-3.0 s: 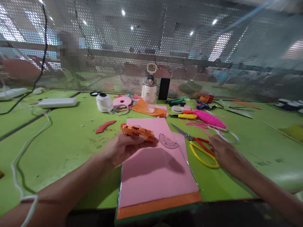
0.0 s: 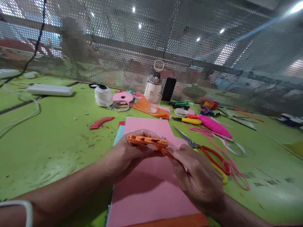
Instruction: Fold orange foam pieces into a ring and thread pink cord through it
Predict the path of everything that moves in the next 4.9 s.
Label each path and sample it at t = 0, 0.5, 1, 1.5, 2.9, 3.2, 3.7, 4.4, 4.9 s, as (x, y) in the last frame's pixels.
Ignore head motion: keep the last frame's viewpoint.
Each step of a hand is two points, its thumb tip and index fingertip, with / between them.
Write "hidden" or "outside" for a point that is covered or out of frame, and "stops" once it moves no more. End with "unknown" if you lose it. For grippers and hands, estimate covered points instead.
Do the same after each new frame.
orange folded foam ring: (148, 142) (149, 142) (149, 142) (150, 141) (152, 143) (152, 142) (153, 140) (154, 136) (155, 139)
left hand: (156, 149)/(161, 142) (157, 149)/(162, 143) (157, 149)/(162, 141) (156, 148)/(163, 139) (156, 148)/(158, 133) (158, 146)/(158, 141) (159, 151)/(163, 145) (160, 154)/(159, 147) (162, 152)/(158, 152)
right hand: (173, 159)/(168, 150) (174, 157)/(169, 151) (173, 155)/(169, 150) (171, 154)/(168, 150) (167, 156)/(162, 158) (168, 156)/(162, 160) (163, 151)/(162, 162) (163, 149)/(161, 151) (164, 153)/(164, 161)

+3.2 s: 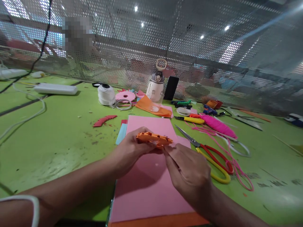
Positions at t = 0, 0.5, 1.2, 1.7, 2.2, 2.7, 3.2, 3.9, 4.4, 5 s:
orange folded foam ring: (154, 139) (155, 138) (156, 134) (157, 137) (160, 136) (158, 135) (160, 139) (158, 146) (159, 144) (168, 139)
left hand: (160, 144)/(160, 139) (161, 148)/(165, 143) (162, 152)/(161, 144) (164, 150)/(160, 150) (168, 152)/(163, 150) (165, 154)/(162, 150) (168, 158)/(164, 154) (162, 166)/(164, 157) (166, 162)/(167, 150) (162, 148)/(161, 144)
right hand: (170, 154)/(163, 157) (165, 149)/(163, 159) (165, 147)/(162, 149) (166, 150)/(166, 159) (166, 149)/(165, 157) (163, 152)/(160, 151) (164, 156)/(160, 158) (178, 150)/(174, 138) (171, 153)/(171, 156) (175, 152)/(172, 151)

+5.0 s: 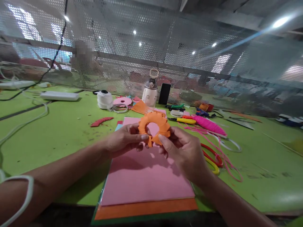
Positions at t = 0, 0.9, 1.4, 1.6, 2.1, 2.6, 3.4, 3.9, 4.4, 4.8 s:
orange folded foam ring: (154, 129) (154, 131) (155, 134) (155, 134) (155, 135) (153, 136) stops
left hand: (149, 138)/(150, 135) (149, 140)/(152, 140) (147, 144)/(152, 143) (147, 145)/(152, 144) (145, 145)/(153, 146) (147, 142)/(153, 143) stops
right hand: (159, 138)/(158, 139) (158, 143)/(161, 148) (159, 146)/(163, 154) (160, 147)/(160, 152) (160, 147)/(162, 154) (159, 147)/(163, 156) (159, 150)/(158, 153) (158, 150)/(156, 152) stops

